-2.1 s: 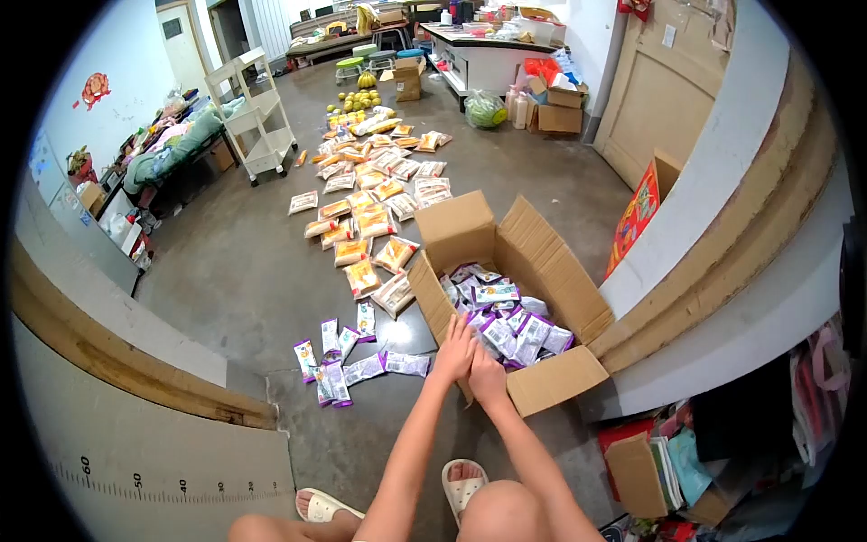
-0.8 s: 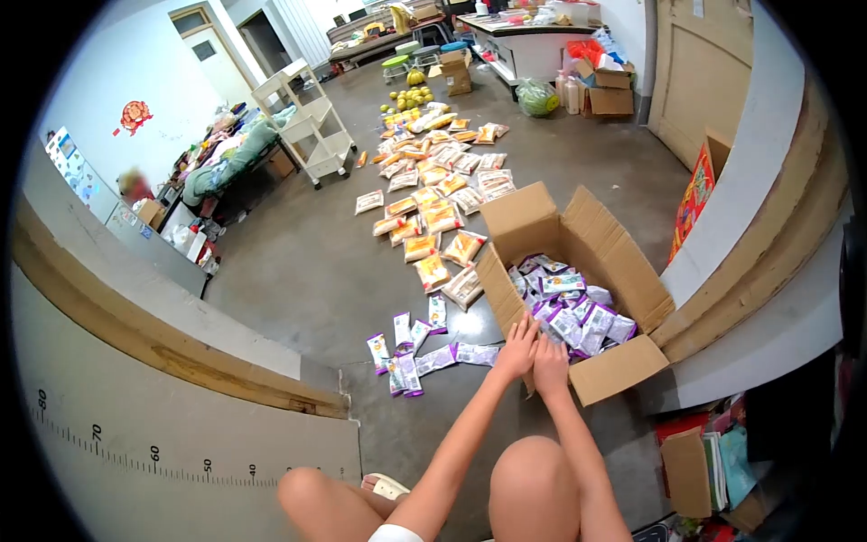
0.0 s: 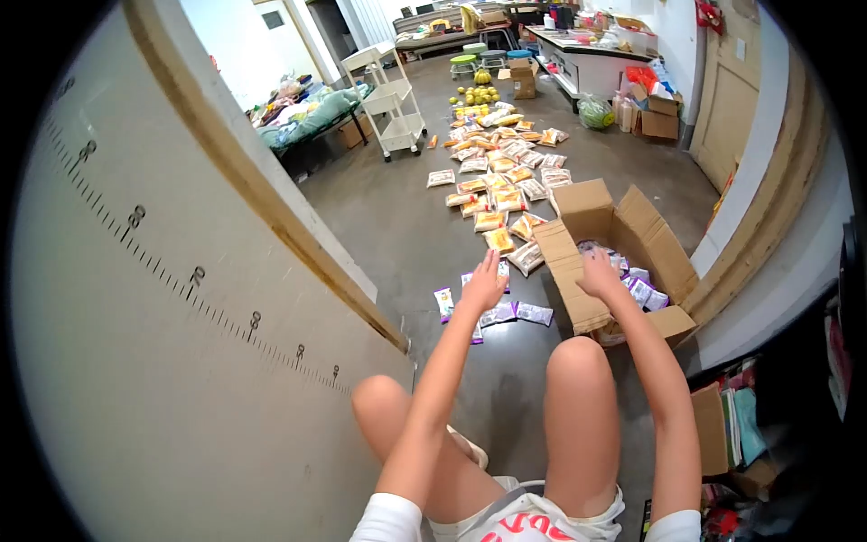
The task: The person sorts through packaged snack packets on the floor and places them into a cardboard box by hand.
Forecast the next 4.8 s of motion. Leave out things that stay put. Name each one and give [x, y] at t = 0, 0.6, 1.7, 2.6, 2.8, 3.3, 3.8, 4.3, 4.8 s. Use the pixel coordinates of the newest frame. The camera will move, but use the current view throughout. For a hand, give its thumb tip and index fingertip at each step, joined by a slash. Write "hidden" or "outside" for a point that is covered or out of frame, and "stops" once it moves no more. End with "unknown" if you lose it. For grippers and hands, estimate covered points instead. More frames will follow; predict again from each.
bunch of purple-and-white snack packets: [475, 332] [475, 332] [475, 332] [468, 327] [471, 328] [467, 331] [463, 333] [485, 340] [493, 269]
left hand: [506, 276]/[493, 252] [441, 251]/[435, 250] [431, 272]/[426, 278] [457, 310]/[453, 319] [464, 313]/[461, 323] [460, 316]/[457, 315] [458, 318]/[456, 319] [478, 317]/[481, 326] [485, 248]/[486, 254]
right hand: [580, 281]/[589, 252] [517, 250]/[527, 237] [472, 255]/[477, 246] [470, 303]/[478, 295] [471, 307]/[478, 299] [468, 317]/[474, 307] [468, 321]/[467, 319] [479, 326]/[484, 324] [491, 254]/[492, 250]

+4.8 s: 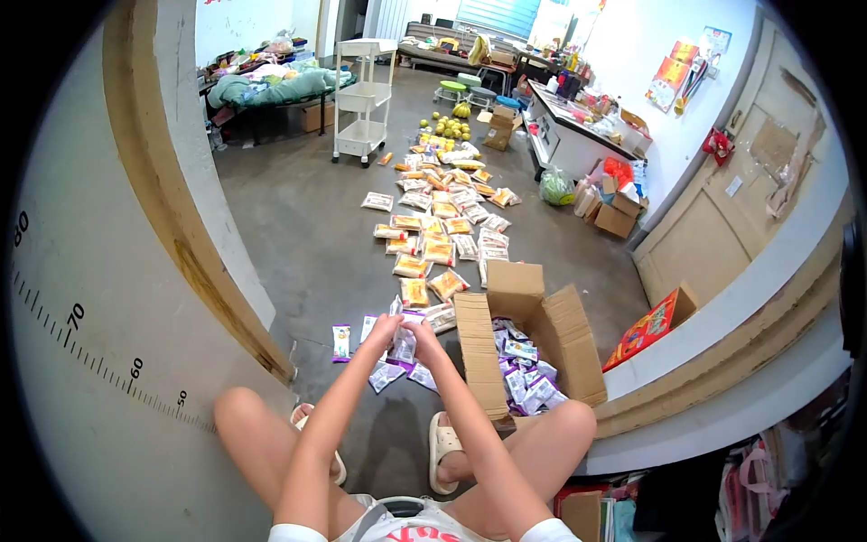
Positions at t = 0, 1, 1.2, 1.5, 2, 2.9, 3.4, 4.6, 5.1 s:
bunch of purple-and-white snack packets: [402, 339] [526, 364] [530, 375] [536, 373] hidden hidden hidden hidden hidden
left hand: [401, 315]/[400, 319] [528, 345]/[527, 347] [529, 354]/[523, 357] [533, 355]/[525, 356] [495, 349]/[491, 353] [380, 350]/[377, 353] [392, 373]/[382, 353] [388, 372]/[382, 366] [380, 368]/[391, 370]
right hand: [405, 324]/[407, 318] [533, 354]/[522, 352] [538, 359]/[526, 354] [547, 367]/[533, 362] [533, 360]/[523, 367] [420, 346]/[427, 342] [424, 375]/[428, 361] [418, 376]/[422, 362] [409, 367]/[407, 364]

